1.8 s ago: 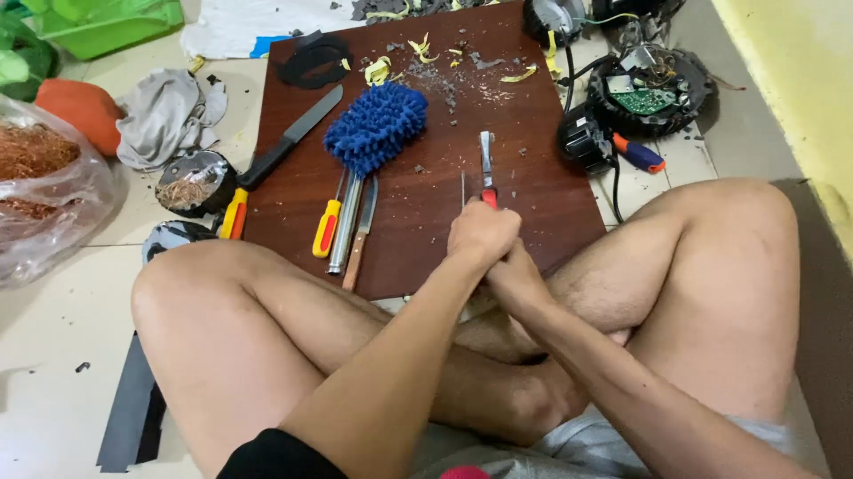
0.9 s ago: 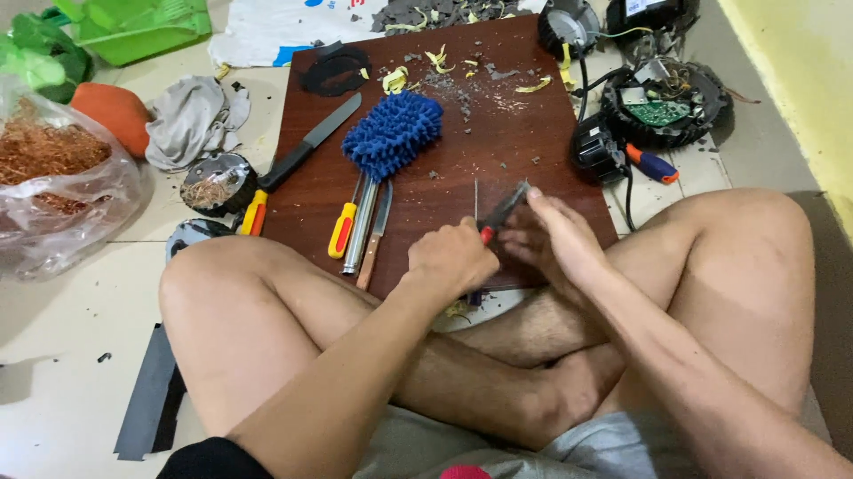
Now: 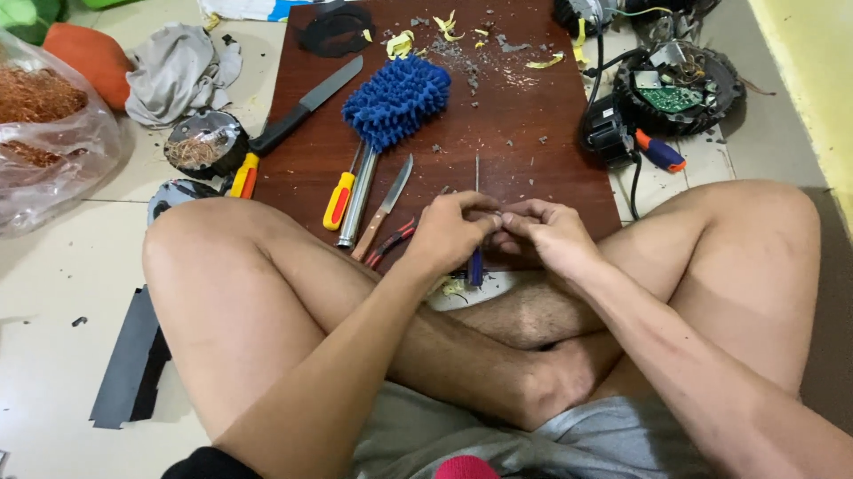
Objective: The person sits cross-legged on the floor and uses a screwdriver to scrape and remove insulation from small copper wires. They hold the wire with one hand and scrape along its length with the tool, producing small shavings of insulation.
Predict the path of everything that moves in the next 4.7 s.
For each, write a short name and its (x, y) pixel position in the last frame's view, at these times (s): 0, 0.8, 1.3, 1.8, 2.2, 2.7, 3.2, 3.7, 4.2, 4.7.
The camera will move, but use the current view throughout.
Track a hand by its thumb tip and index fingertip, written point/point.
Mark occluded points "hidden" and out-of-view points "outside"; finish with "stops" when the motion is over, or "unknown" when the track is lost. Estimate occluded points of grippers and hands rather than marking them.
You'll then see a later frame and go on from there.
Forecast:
small copper wire coil: (498, 218) (497, 219) (496, 223) (498, 223) (483, 231) (487, 226) (498, 211) (483, 231) (483, 239) (493, 236)
left hand: (497, 227)/(499, 210) (477, 224)/(476, 217) (473, 224)/(470, 213) (468, 220)/(469, 216) (478, 231)/(482, 220) (477, 226)/(484, 220) (466, 237)/(474, 220) (479, 230)/(479, 226) (471, 239)/(471, 242) (486, 238)/(486, 233)
right hand: (504, 218)/(502, 214) (502, 224)/(496, 223) (510, 221)/(505, 222) (509, 221)/(503, 229) (491, 235)/(489, 229) (494, 227)/(488, 232) (503, 215)/(497, 213) (490, 237)/(483, 227) (489, 243)/(484, 236) (496, 232)/(492, 233)

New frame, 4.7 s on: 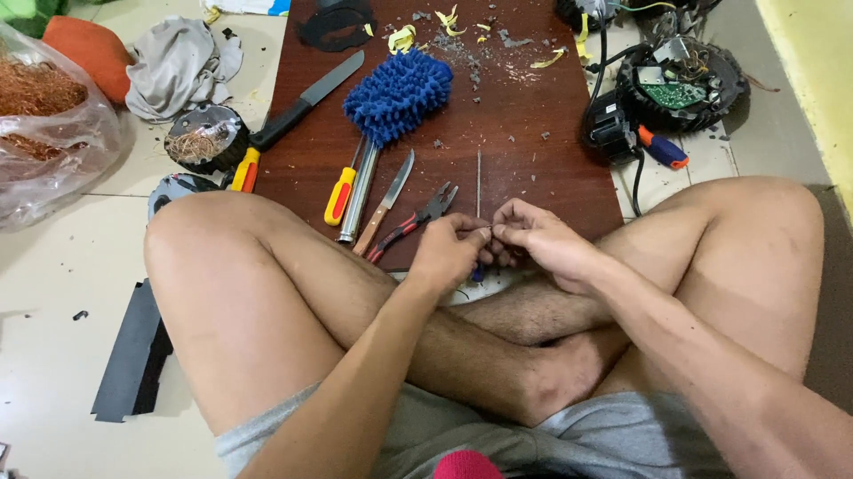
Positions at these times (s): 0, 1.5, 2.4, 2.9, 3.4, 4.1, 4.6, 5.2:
left hand: (485, 235)/(485, 230) (487, 245)/(493, 234) (482, 237)/(483, 244) (485, 241)/(489, 263) (483, 241)/(483, 241) (485, 254)/(489, 239) (480, 240)/(481, 247) (478, 245)/(483, 240)
right hand: (495, 229)/(491, 230) (497, 232)/(496, 237) (489, 223)/(500, 237) (497, 248)/(490, 240) (492, 243)/(492, 255) (482, 240)/(491, 233) (498, 225)/(495, 235) (492, 239)/(488, 239)

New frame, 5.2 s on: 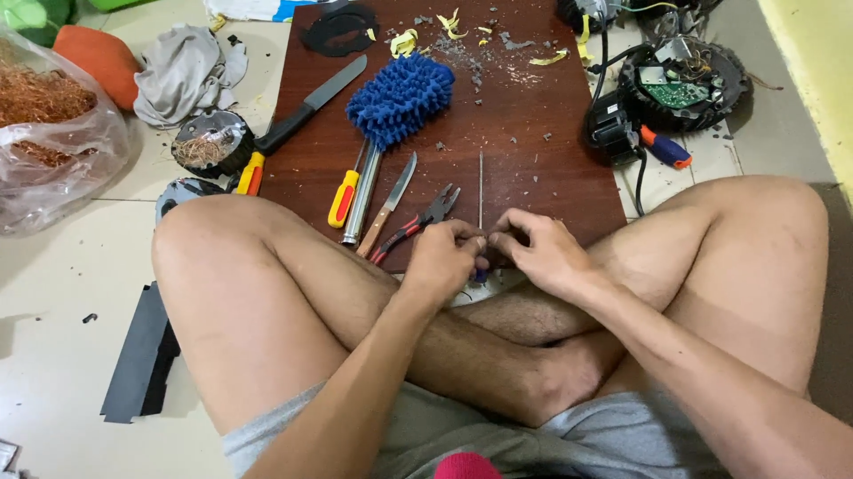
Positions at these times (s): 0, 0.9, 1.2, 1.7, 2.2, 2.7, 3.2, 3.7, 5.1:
small copper wire coil: (485, 241) (483, 238) (482, 241) (490, 226) (489, 234) (494, 230) (486, 239) (498, 222) (493, 233)
left hand: (479, 246)/(484, 242) (476, 242)/(479, 250) (471, 243)/(478, 243) (460, 225)/(470, 221) (483, 235)/(477, 219) (483, 239)/(481, 223) (483, 247)/(481, 224) (475, 224)/(473, 231) (484, 234)/(483, 222)
right hand: (492, 240)/(489, 240) (505, 224)/(498, 221) (492, 240)/(490, 237) (496, 231)/(491, 224) (496, 235)/(490, 232) (503, 230)/(497, 229) (493, 240)/(490, 234) (509, 221)/(504, 226) (507, 230)/(499, 239)

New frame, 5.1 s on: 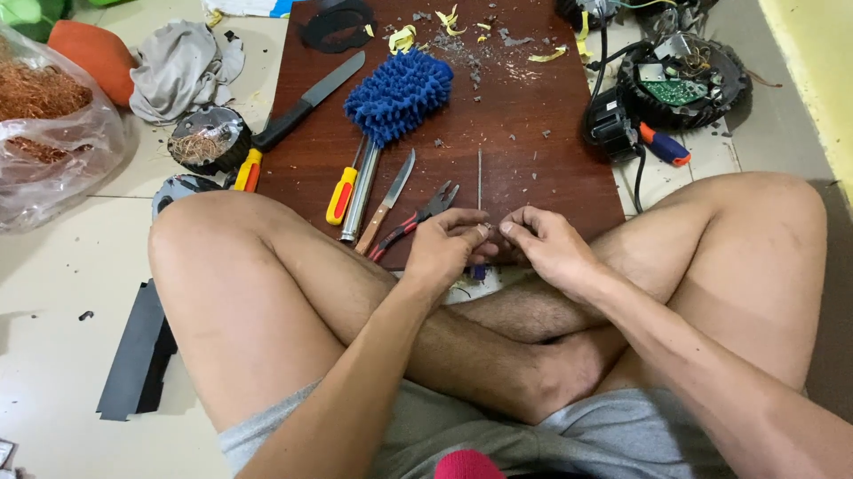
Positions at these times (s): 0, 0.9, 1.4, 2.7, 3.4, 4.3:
left hand: (484, 230)/(483, 218) (485, 239)/(482, 229) (479, 228)/(484, 224) (476, 243)/(481, 235) (478, 242)/(478, 253) (475, 241)/(478, 235)
right hand: (507, 227)/(499, 235) (508, 230)/(503, 233) (501, 232)/(495, 238) (493, 240)/(485, 244) (488, 239)/(485, 248) (494, 242)/(487, 245)

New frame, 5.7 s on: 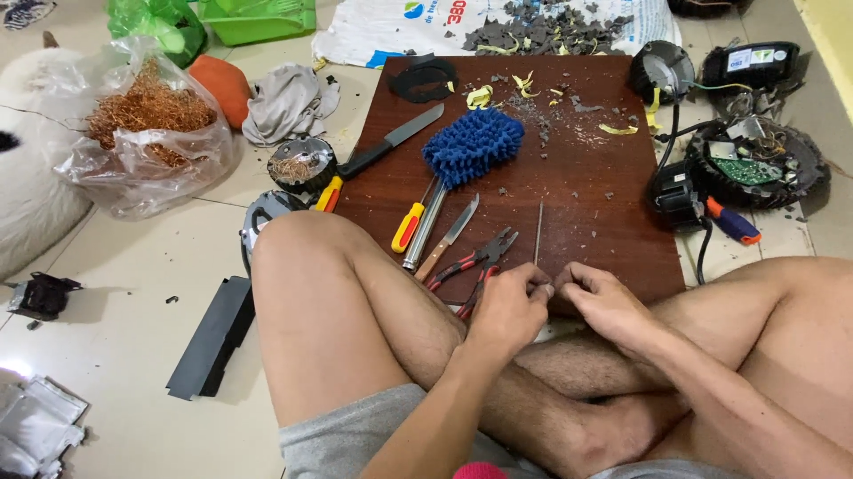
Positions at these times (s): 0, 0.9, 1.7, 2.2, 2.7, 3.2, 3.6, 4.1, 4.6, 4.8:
left hand: (544, 291)/(549, 285) (537, 281)/(537, 283) (548, 296)/(547, 292) (539, 289)/(545, 301) (537, 277)/(534, 271) (538, 275)/(538, 282) (548, 286)/(546, 279) (541, 278)/(540, 278) (535, 284)/(537, 269) (542, 290)/(544, 276)
right hand: (567, 293)/(556, 296) (563, 293)/(556, 294) (560, 295)/(547, 299) (554, 301)/(557, 308) (558, 291)/(553, 302) (564, 289)/(558, 301) (566, 289)/(562, 300) (559, 285)/(549, 286) (554, 276)/(546, 292) (557, 278)/(550, 293)

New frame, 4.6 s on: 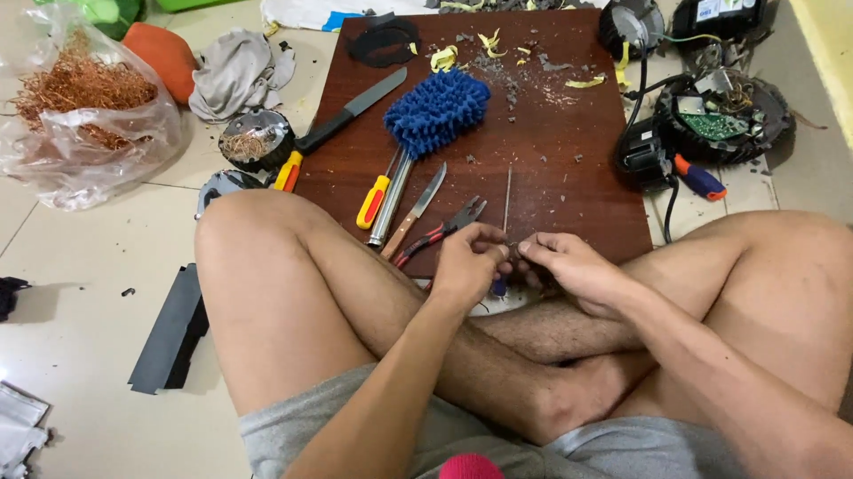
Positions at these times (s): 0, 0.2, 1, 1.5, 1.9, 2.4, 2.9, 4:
left hand: (502, 253)/(503, 238) (509, 258)/(511, 244) (503, 261)/(506, 248) (502, 251)/(509, 256) (500, 249)/(507, 264) (506, 260)/(504, 247) (506, 263)/(509, 263) (509, 259)/(508, 269)
right hand: (520, 243)/(514, 260) (523, 245)/(517, 260) (524, 254)/(519, 272) (526, 256)/(529, 265) (513, 263)/(510, 262) (524, 253)/(519, 260) (513, 264)/(511, 267) (516, 263)/(516, 270)

